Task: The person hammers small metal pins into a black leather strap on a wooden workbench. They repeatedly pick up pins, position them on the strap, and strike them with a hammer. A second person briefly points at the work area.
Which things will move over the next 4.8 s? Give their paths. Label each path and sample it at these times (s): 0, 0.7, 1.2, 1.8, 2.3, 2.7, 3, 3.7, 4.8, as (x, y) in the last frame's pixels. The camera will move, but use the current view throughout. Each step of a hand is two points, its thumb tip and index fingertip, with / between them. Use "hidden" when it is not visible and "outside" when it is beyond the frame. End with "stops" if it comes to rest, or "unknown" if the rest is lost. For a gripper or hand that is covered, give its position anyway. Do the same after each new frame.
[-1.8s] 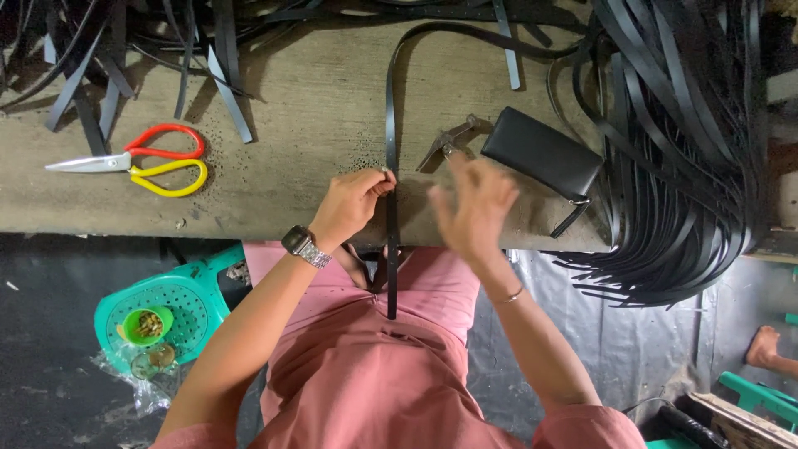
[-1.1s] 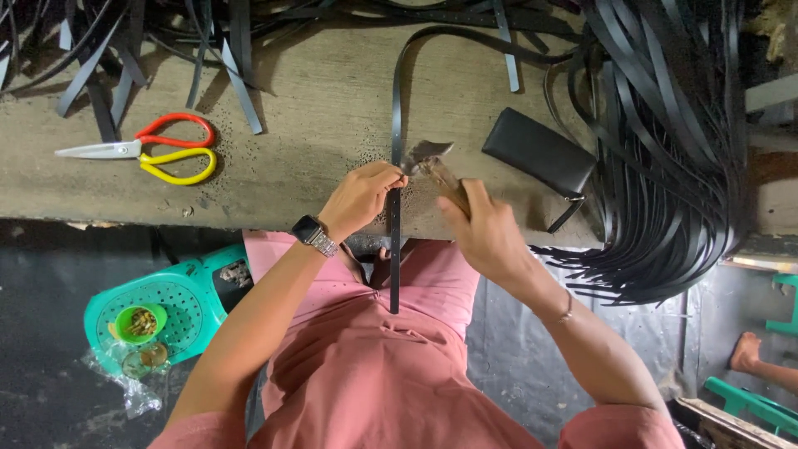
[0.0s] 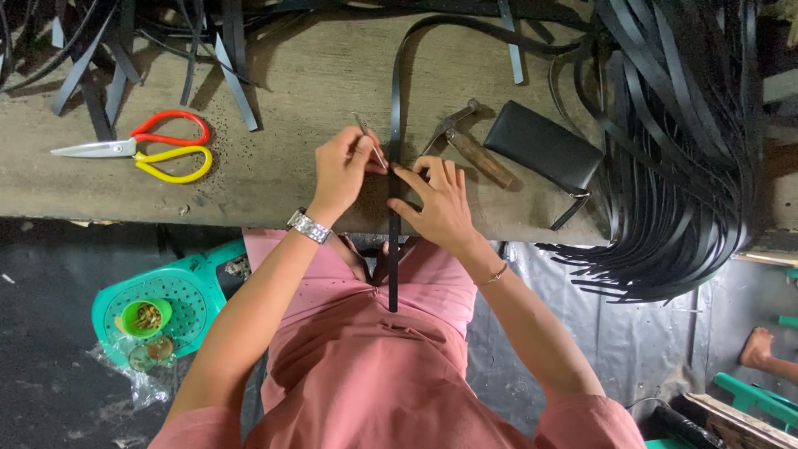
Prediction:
wooden-handled hammer: (468, 146) (468, 146) (464, 144) (499, 189) (469, 145) (466, 152) stops
thin metal punch pin: (370, 141) (386, 162) (397, 171) (403, 178) (404, 173) (393, 163) (379, 152) (389, 161) (400, 177)
left hand: (364, 137)/(377, 147) (392, 164)/(397, 172) (394, 175)/(396, 183) (398, 180)/(402, 183) (402, 180)/(403, 181) (399, 169)/(396, 175) (383, 152)/(388, 161) (396, 166)/(398, 174) (395, 176)/(398, 185)
right hand: (389, 202)/(399, 173) (386, 219)/(405, 180) (464, 164)/(480, 148) (435, 210)/(455, 204) (469, 167)/(483, 147) (394, 193)/(403, 166) (390, 206)/(400, 168) (388, 213)/(402, 173) (454, 174)/(475, 184)

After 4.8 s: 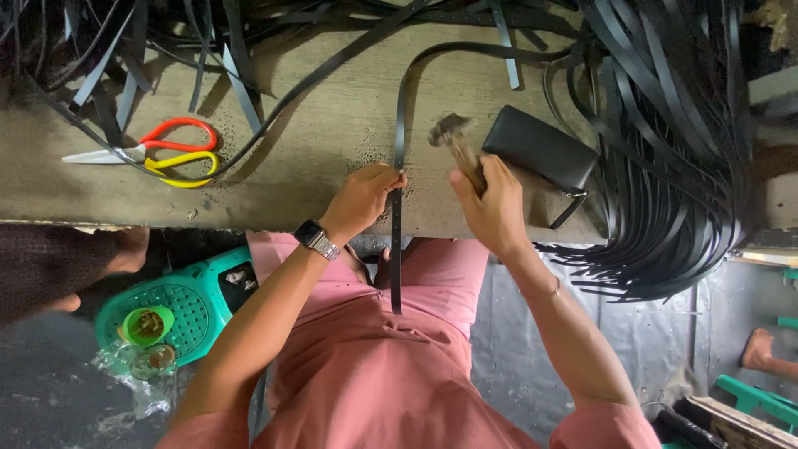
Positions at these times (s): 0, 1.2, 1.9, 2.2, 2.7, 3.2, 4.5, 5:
wooden-handled hammer: (463, 153) (464, 151) (464, 151) (464, 151) (470, 143) (504, 188) (468, 160) (468, 160)
thin metal punch pin: (403, 178) (402, 167) (389, 163) (391, 164) (402, 174) (404, 177) (380, 156) (388, 161)
left hand: (398, 177)/(401, 187) (403, 175)/(402, 180) (395, 168)/(397, 173) (397, 170)/(399, 176) (395, 180)/(401, 185) (399, 183)/(399, 190) (385, 158)/(388, 167) (396, 166)/(397, 174)
right hand: (455, 174)/(475, 184) (395, 195)/(404, 169) (389, 217)/(401, 176) (389, 217)/(402, 176) (472, 160)/(482, 165) (484, 208)/(513, 189) (395, 204)/(404, 174) (392, 210)/(401, 173)

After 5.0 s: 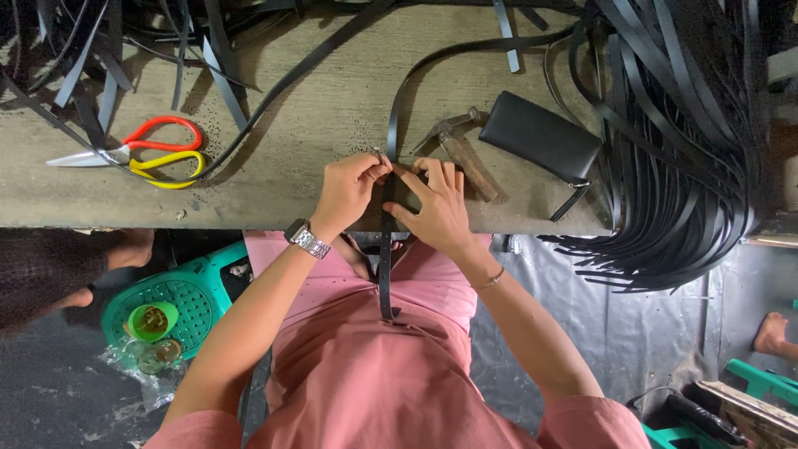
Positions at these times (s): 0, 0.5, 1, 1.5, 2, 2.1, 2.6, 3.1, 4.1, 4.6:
wooden-handled hammer: (461, 152) (461, 152) (459, 145) (473, 170) (456, 146) (448, 142) (458, 150) stops
black leather strap: (394, 118) (395, 117) (395, 118) (395, 119) (397, 120) (396, 119) (399, 114) (392, 116) (390, 124) (426, 123)
thin metal punch pin: (379, 157) (386, 165) (390, 169) (391, 175) (392, 175) (393, 174) (382, 152) (356, 139) (341, 154) (341, 154)
left hand: (387, 162)/(389, 170) (383, 167)/(391, 178) (381, 171)/(389, 185) (383, 172)/(389, 183) (390, 175)/(395, 177) (392, 175)/(395, 177) (391, 160)/(388, 169) (361, 156)/(353, 155) (371, 234)/(376, 214) (392, 239)/(391, 232)
right hand: (386, 207)/(393, 168) (385, 207)/(404, 183) (455, 161)/(469, 157) (461, 199)/(482, 206) (456, 166)/(471, 146) (456, 166)/(460, 138) (389, 193)/(400, 176) (379, 212)/(397, 218) (375, 240)/(368, 242) (377, 260)/(376, 254)

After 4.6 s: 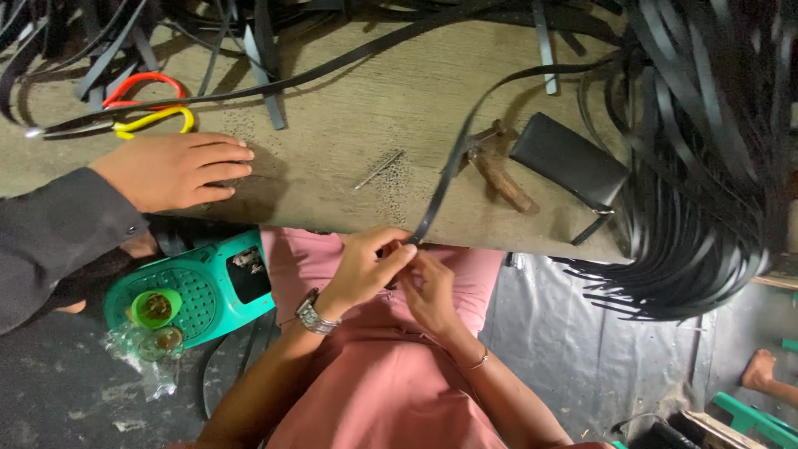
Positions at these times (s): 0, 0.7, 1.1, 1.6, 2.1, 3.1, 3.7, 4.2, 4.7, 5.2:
black leather strap: (463, 137) (511, 144) (512, 142) (512, 144) (514, 146) (515, 148) (516, 151) (512, 147) (508, 148) (519, 154)
thin metal punch pin: (379, 170) (379, 170) (379, 170) (379, 170) (379, 170) (379, 170) (369, 172) (424, 191) (480, 211) (474, 206)
left hand: (418, 250)/(417, 243) (447, 295)/(444, 291) (453, 295)/(451, 289) (454, 293)/(453, 289) (459, 295)/(456, 293) (449, 298)/(449, 293) (449, 302)/(447, 297) (451, 297)/(446, 294) (452, 291)/(457, 284) (467, 303)/(468, 298)
right hand: (398, 268)/(397, 262) (377, 251)/(375, 219) (373, 261)/(370, 224) (390, 259)/(392, 227) (345, 264)/(352, 201) (405, 243)/(420, 206) (386, 184)/(380, 157) (412, 214)/(417, 214) (488, 235)/(484, 230) (463, 207)/(456, 199)

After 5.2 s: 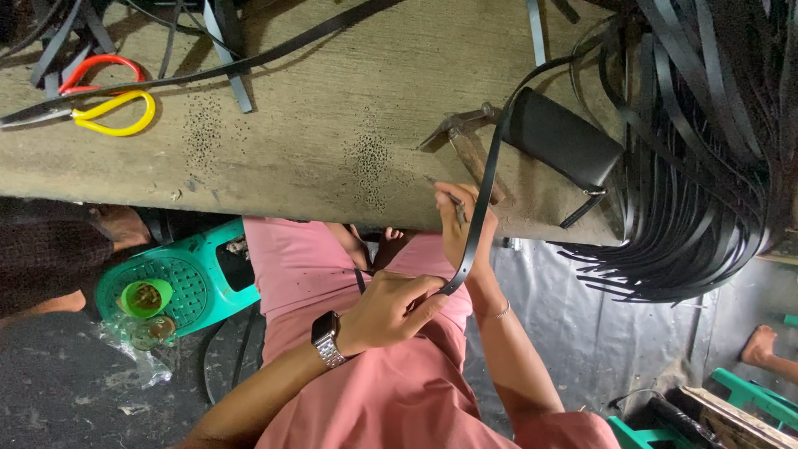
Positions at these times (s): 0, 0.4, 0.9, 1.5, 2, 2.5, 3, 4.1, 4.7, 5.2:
black leather strap: (499, 135) (505, 134) (512, 134) (490, 146) (420, 163) (423, 130) (378, 92) (381, 62) (339, 74) (315, 28)
thin metal punch pin: (446, 193) (462, 190) (463, 166) (441, 188) hidden hidden hidden hidden hidden hidden
left hand: (445, 295)/(447, 289) (450, 296)/(450, 291) (458, 300)/(455, 296) (446, 289)/(447, 280) (349, 249)/(355, 236) (357, 248)/(365, 238) (337, 241)/(346, 234) (299, 185)/(310, 192) (264, 163)/(269, 166) (298, 169)/(298, 167)
right hand: (443, 192)/(436, 183) (447, 182)/(440, 178) (459, 182)/(451, 171) (435, 210)/(428, 201) (440, 197)/(427, 188) (417, 143)/(408, 140) (369, 118)/(354, 116) (547, 212)/(551, 197) (531, 185)/(536, 169) (554, 184)/(564, 157)

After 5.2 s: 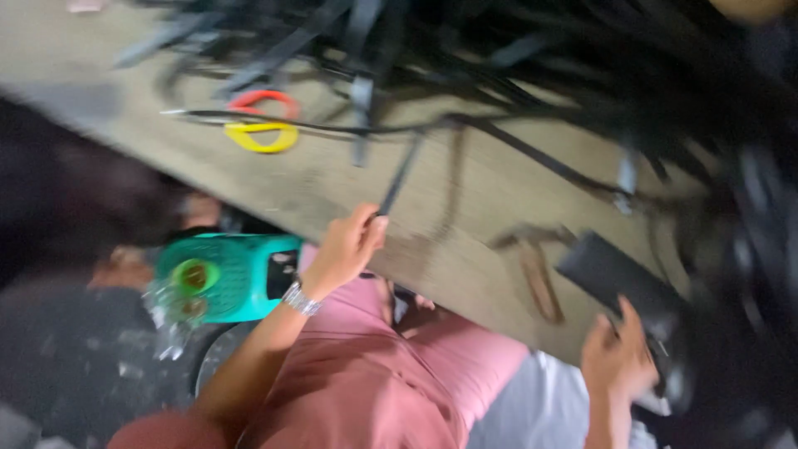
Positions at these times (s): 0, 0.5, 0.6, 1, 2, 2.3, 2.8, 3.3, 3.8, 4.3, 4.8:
black leather strap: (443, 121) (455, 125) (456, 126) (458, 124) (435, 131) (431, 132) (442, 126) (453, 152) (471, 156) (404, 209) hidden
thin metal punch pin: hidden hidden hidden hidden hidden hidden (486, 254) (500, 271) stops
left hand: (381, 221)/(381, 218) (354, 216)/(351, 219) (355, 216)/(348, 219) (362, 214)/(357, 219) (333, 200)/(338, 215) (329, 198)/(336, 214) (354, 212)/(366, 213) (418, 296)/(428, 248) (423, 226)/(437, 190) unknown
right hand: (607, 324)/(626, 302) (603, 326)/(620, 308) (600, 325)/(617, 310) (593, 327)/(618, 310) (366, 290)/(362, 267) (368, 286)/(365, 265) (471, 279)/(479, 260) (438, 301)/(430, 277) (451, 347)/(438, 332) (629, 404)/(614, 390) (752, 169)/outside

